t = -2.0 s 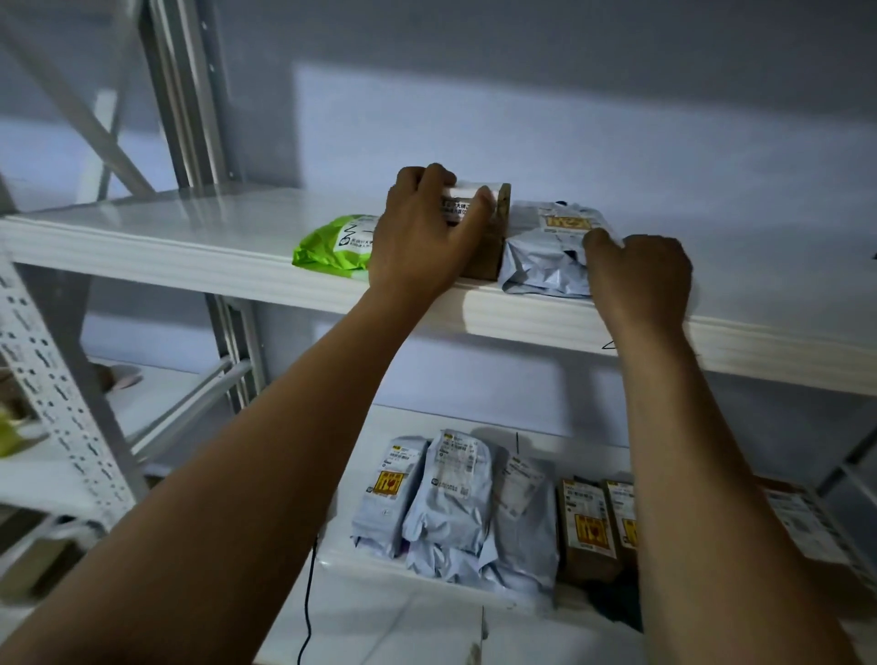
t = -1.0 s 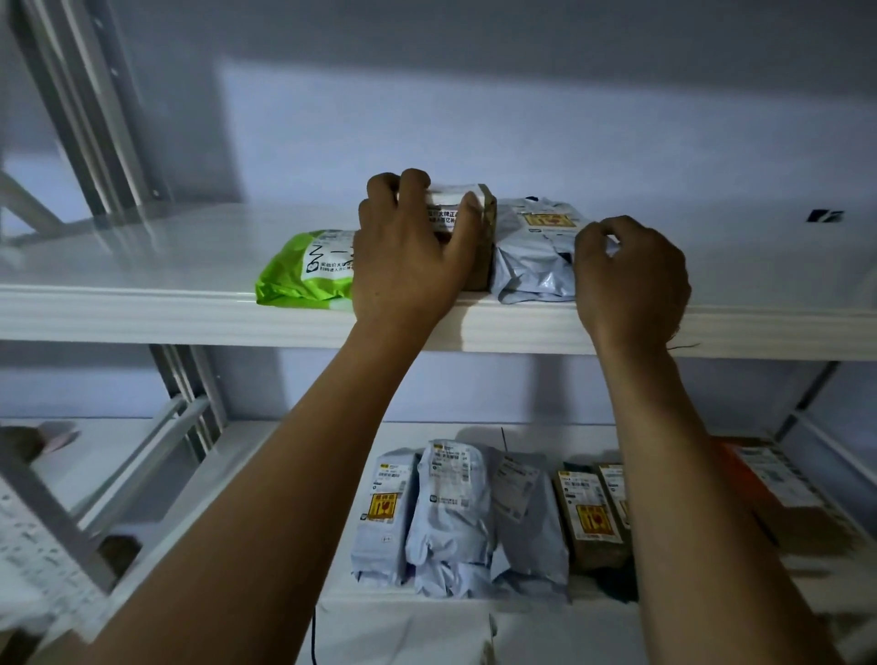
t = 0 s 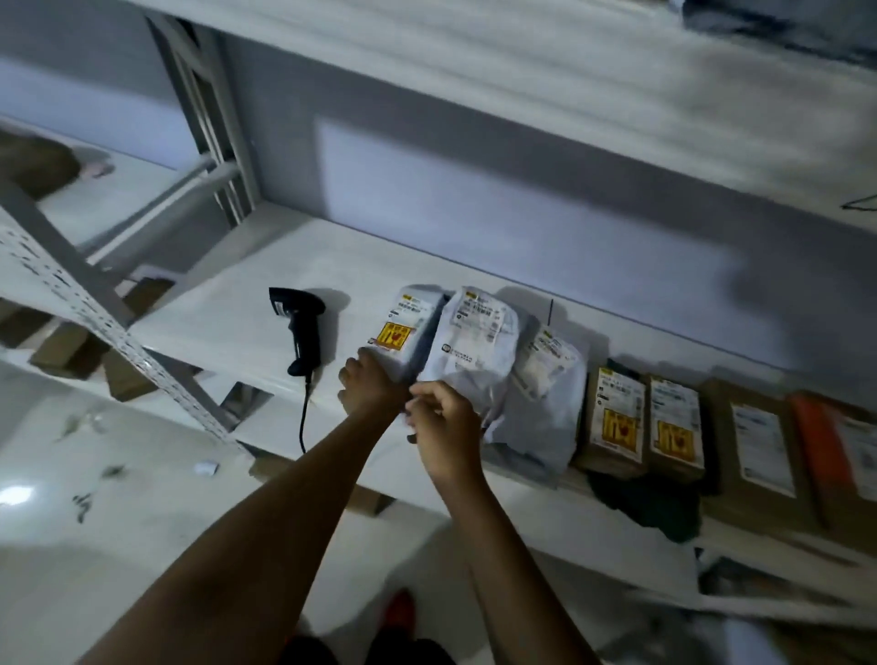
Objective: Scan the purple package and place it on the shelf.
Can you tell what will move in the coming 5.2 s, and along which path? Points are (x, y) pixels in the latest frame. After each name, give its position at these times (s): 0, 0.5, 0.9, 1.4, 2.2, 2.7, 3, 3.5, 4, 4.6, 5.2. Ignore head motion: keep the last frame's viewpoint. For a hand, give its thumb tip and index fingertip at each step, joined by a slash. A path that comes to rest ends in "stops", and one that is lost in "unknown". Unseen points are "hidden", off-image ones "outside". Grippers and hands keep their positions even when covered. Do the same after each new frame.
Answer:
black corded barcode scanner: (302, 326) (302, 326) (290, 320) (315, 314) (302, 274) (301, 275) (302, 275) (302, 290) (297, 316) stops
narrow white package with fragile sticker: (400, 333) (382, 298) (382, 313) (369, 334) (365, 342) (366, 341) (365, 342) (357, 335) (388, 328) (604, 482) outside
left hand: (406, 379)/(368, 362) (399, 358)/(344, 340) (314, 343)/(312, 318) (317, 347)/(308, 338) (315, 273)/(314, 283) (306, 276)/(308, 284) (306, 276)/(305, 284) (295, 319)/(290, 307) (336, 325)/(335, 325) (528, 532)/(535, 502) outside/(814, 620)
right hand: (415, 409)/(400, 396) (381, 359)/(395, 349) (363, 352)/(379, 331) (356, 364)/(378, 349) (348, 367)/(365, 357) (348, 364)/(366, 355) (350, 366)/(365, 356) (334, 367)/(358, 354) (347, 370)/(379, 351) (527, 562)/(591, 528) outside

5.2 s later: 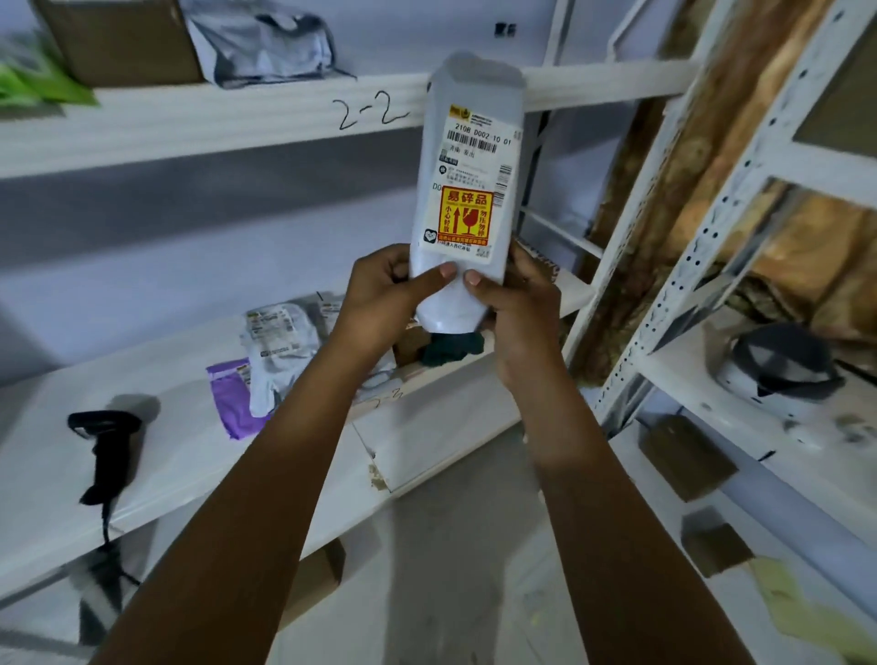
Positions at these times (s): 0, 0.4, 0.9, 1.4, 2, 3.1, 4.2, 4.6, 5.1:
black corded barcode scanner: (110, 451) (110, 451) (110, 451) (110, 451) (110, 451) (110, 451) (110, 451) (110, 451) (121, 419)
narrow white package with fragile sticker: (467, 196) (464, 102) outside (351, 34) (321, 30) (337, 31) hidden hidden hidden
bulky white package with shipping label: (281, 351) (281, 351) (281, 351) (281, 351) (281, 351) (297, 326) (229, 352) (202, 390) (218, 410)
left hand: (449, 268)/(442, 254) (457, 168)/(454, 159) (464, 1)/(450, 10) outside (333, 6)/(294, 21) (362, 301)/(352, 288) (206, 345)/(203, 354) (118, 380)/(137, 390) (126, 439)/(104, 430)
right hand: (462, 280)/(477, 237) (474, 182)/(488, 135) (477, 20)/outside (396, 5)/(396, 27) outside/(371, 15) (376, 281)/(374, 296) (222, 325)/(242, 318) (160, 395)/(177, 384) (178, 428)/(195, 402)

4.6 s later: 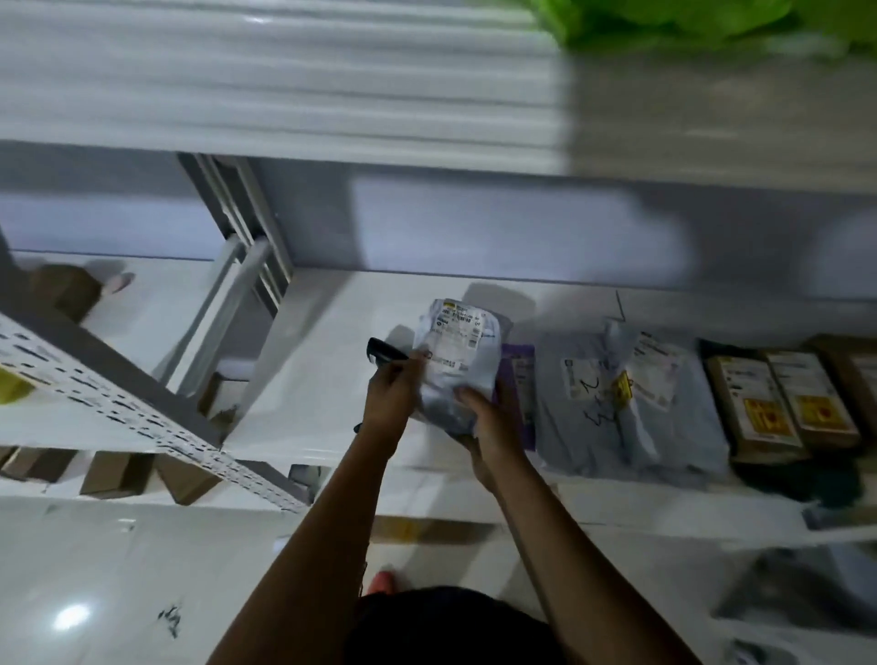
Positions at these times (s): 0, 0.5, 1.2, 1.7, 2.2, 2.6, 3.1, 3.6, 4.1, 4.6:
black corded barcode scanner: (384, 357) (397, 367) (408, 345) (406, 349) (400, 347) (392, 339) (390, 314) (392, 342) (394, 349) (393, 349)
bulky white package with shipping label: (458, 359) (445, 385) stops
left hand: (421, 356)/(428, 367) (394, 395)/(380, 372) (433, 328)/(416, 344) (429, 336)/(419, 348) (424, 336)/(414, 347) (420, 326)/(404, 340) (422, 295)/(401, 312) (415, 325)/(401, 340) (415, 334)/(405, 344) (410, 331)/(399, 347)
right hand: (450, 391)/(462, 377) (445, 422)/(465, 397) (441, 424)/(465, 396) (438, 422)/(466, 397) (440, 422)/(464, 396) (439, 423)/(460, 398) (440, 423)/(462, 402) (436, 420)/(460, 399) (443, 422)/(466, 403) (447, 426)/(461, 403)

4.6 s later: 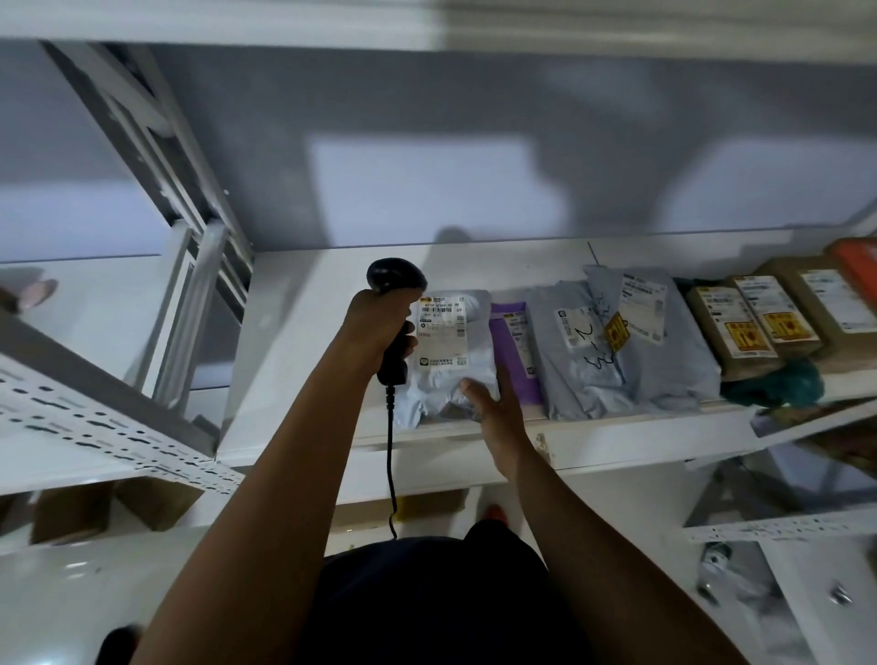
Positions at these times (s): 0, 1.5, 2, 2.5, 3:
black corded barcode scanner: (395, 319) (351, 347) stops
bulky white package with shipping label: (448, 352) (555, 290) (859, 401) outside outside
left hand: (422, 295)/(411, 313) (579, 367)/(569, 345) outside outside outside
right hand: (464, 390)/(475, 363) (602, 388)/(617, 346) outside outside outside

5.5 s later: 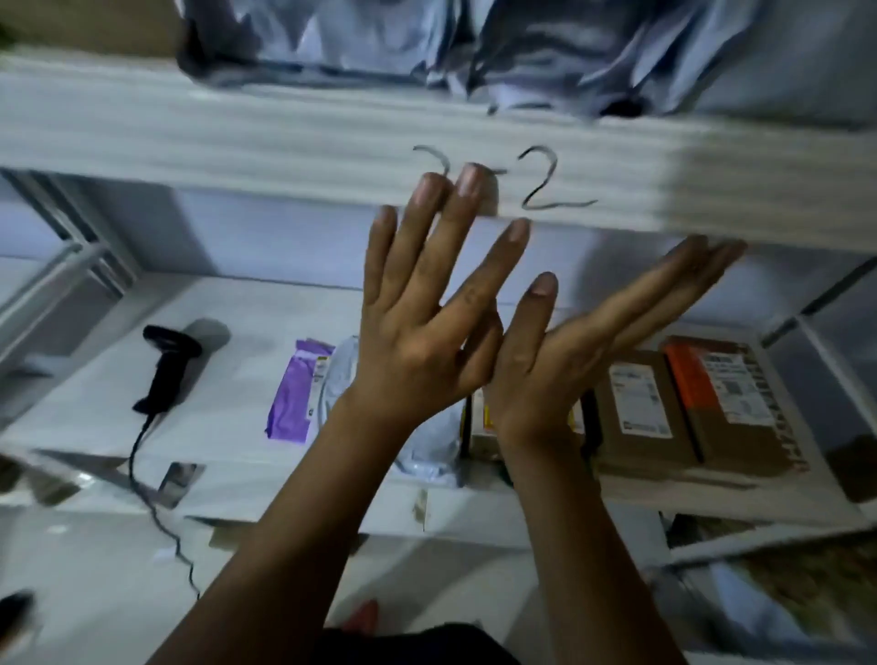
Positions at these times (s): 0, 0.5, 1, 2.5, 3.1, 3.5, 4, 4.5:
black corded barcode scanner: (169, 367) (169, 367) (169, 367) (169, 370) (131, 338) (116, 341) (100, 341) (133, 365)
purple mailer package: (300, 392) (307, 393) (319, 395) (262, 426) stops

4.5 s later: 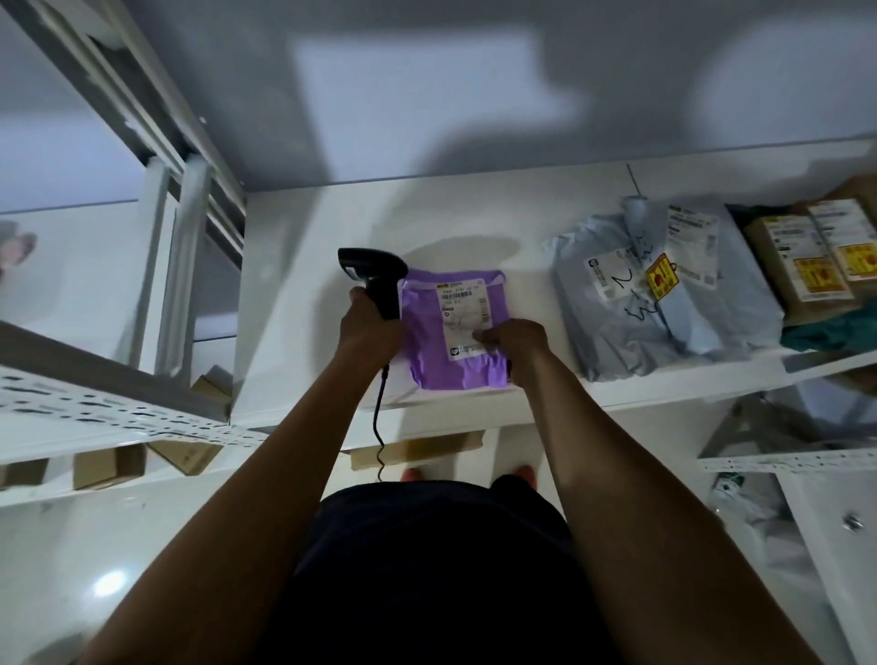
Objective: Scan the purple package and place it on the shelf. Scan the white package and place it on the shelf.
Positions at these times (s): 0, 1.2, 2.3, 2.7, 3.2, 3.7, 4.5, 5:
black corded barcode scanner: (380, 284) (370, 300) stops
purple mailer package: (456, 330) outside hidden hidden outside outside hidden hidden
flat white package with slanted label: (702, 277) (702, 277) (702, 277) (702, 277) (702, 277) (702, 277) (702, 277) (698, 258)
left hand: (399, 327)/(375, 303) outside unknown
right hand: (470, 339)/(481, 339) outside unknown

